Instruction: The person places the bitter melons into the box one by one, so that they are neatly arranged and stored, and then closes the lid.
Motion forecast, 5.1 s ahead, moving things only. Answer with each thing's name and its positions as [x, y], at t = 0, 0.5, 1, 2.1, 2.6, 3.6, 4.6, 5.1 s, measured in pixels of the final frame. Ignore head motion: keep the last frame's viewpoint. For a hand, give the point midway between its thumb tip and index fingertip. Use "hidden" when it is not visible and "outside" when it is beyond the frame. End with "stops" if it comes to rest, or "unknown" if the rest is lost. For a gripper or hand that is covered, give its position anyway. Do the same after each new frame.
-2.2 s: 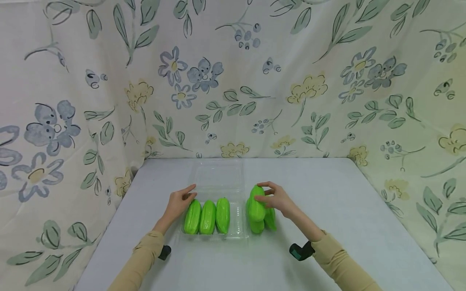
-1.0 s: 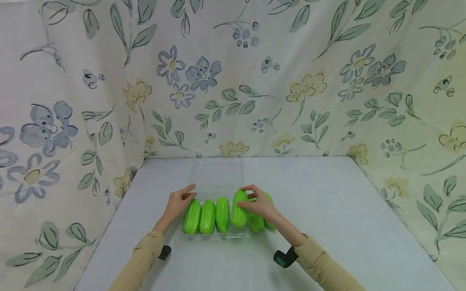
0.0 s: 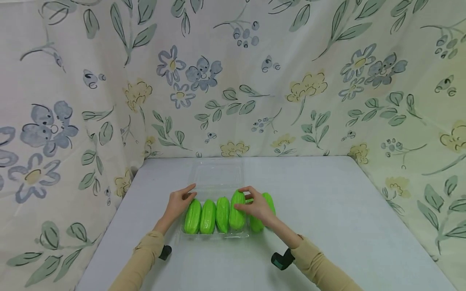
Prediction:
right hand: [236, 200] [232, 202] [229, 206] [234, 206] [234, 205] [233, 207] [252, 202] [262, 199]

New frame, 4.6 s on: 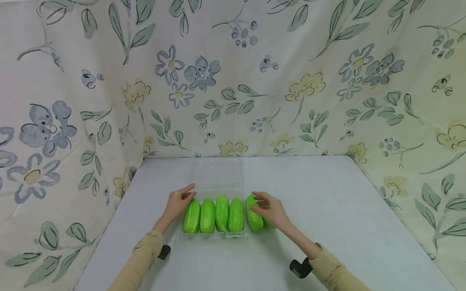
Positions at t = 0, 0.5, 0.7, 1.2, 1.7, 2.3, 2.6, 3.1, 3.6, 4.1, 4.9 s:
right hand: [251, 202] [261, 198] [265, 196] [269, 193] [266, 194] [262, 199] stops

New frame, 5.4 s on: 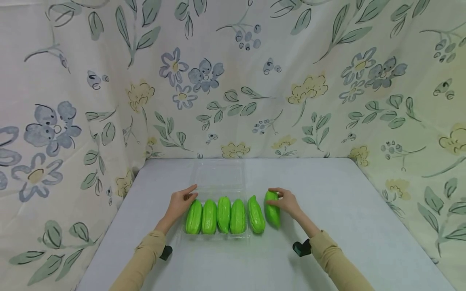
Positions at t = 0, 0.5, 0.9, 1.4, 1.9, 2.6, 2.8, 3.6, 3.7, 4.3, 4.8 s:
green bitter melon: [272, 209] [276, 202] [278, 198] [278, 198] [277, 198] [266, 199] [262, 199] [246, 202] [244, 202] [237, 204] [231, 206]
right hand: [269, 197] [273, 190] [277, 186] [278, 186] [277, 187] [266, 186] [262, 186] [246, 189] [243, 189] [237, 191] [230, 193]

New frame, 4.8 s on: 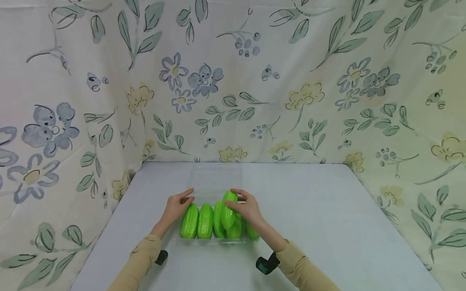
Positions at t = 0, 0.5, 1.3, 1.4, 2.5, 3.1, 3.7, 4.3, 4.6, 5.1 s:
green bitter melon: [229, 210] [222, 210] [215, 211] [215, 211] [201, 214] [197, 215] stops
right hand: [227, 197] [221, 197] [214, 197] [214, 197] [201, 201] [197, 203] [197, 203] [200, 202] stops

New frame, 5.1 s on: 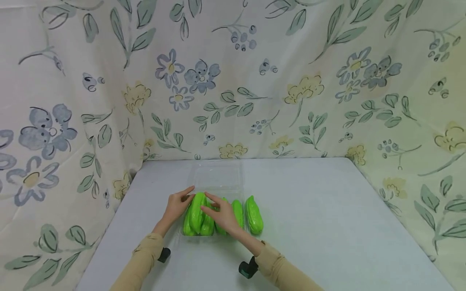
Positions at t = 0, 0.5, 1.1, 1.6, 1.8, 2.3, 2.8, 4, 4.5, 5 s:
right hand: [202, 201] [213, 200] [224, 201] [231, 199] [235, 198] [246, 195] [256, 195] [248, 210] stops

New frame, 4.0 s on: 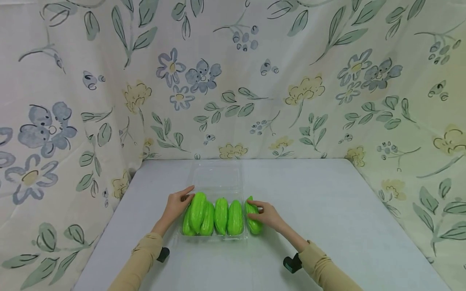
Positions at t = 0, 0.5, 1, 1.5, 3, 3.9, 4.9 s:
green bitter melon: [253, 217] [253, 216] [254, 217] [256, 210] [263, 192] [255, 196] [240, 202]
right hand: [248, 210] [247, 210] [247, 210] [252, 202] [261, 183] [253, 186] [236, 193]

